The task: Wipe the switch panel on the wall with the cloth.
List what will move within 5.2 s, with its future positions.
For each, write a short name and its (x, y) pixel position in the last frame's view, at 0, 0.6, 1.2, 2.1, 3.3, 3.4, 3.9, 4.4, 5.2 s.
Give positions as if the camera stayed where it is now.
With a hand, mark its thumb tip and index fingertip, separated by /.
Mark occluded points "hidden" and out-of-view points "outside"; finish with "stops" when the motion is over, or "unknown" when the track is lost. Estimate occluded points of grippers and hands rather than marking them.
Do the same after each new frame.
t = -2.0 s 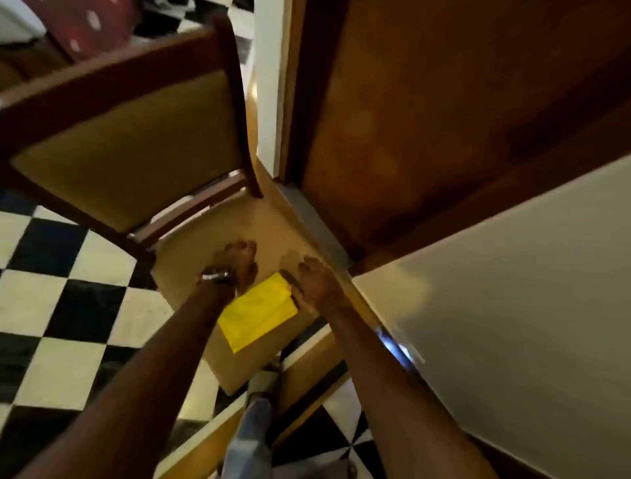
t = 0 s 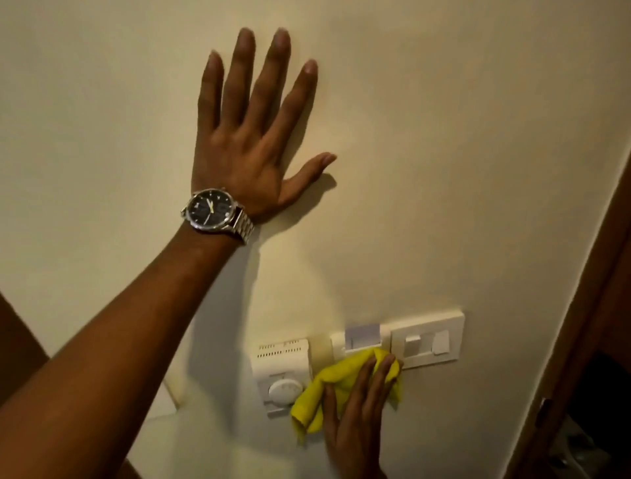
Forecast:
yellow cloth: (340, 385) (363, 388) (360, 386) (356, 376) (343, 393) (345, 392) (346, 399) (353, 406) (365, 400)
left hand: (329, 150)/(300, 61) (313, 143)/(287, 65) (311, 143)/(290, 63) (314, 141)/(290, 65) (313, 140)/(290, 67) (312, 139)/(288, 66) (316, 140)/(288, 69) (311, 138)/(288, 64) (310, 144)/(275, 102)
right hand: (309, 319)/(352, 291) (362, 399)/(374, 373) (350, 388)/(368, 351) (335, 371)/(356, 335) (326, 397)/(340, 358) (328, 394)/(343, 357) (340, 404)/(353, 370) (348, 409)/(378, 376) (346, 406)/(355, 374)

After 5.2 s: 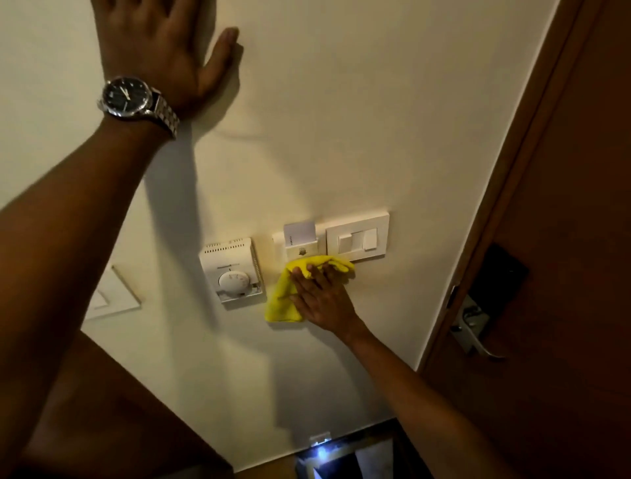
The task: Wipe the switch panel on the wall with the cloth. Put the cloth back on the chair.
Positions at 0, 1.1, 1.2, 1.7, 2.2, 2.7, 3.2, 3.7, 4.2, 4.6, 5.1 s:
yellow cloth: (301, 281) (263, 279) (267, 278) (288, 268) (282, 273) (276, 282) (282, 272) (286, 270) (258, 424) outside outside
left hand: (225, 24)/outside (223, 16)/outside (222, 16)/outside (224, 16)/outside (220, 15)/outside (217, 8)/outside (219, 13)/outside (227, 12)/outside (245, 448)/(219, 405) outside outside
right hand: (291, 294)/(295, 265) (263, 269)/(276, 237) (269, 275)/(275, 244) (284, 272)/(310, 246) (281, 275)/(289, 249) (278, 282)/(295, 257) (287, 273)/(313, 250) (295, 268)/(320, 247) (256, 395)/(248, 393) outside outside

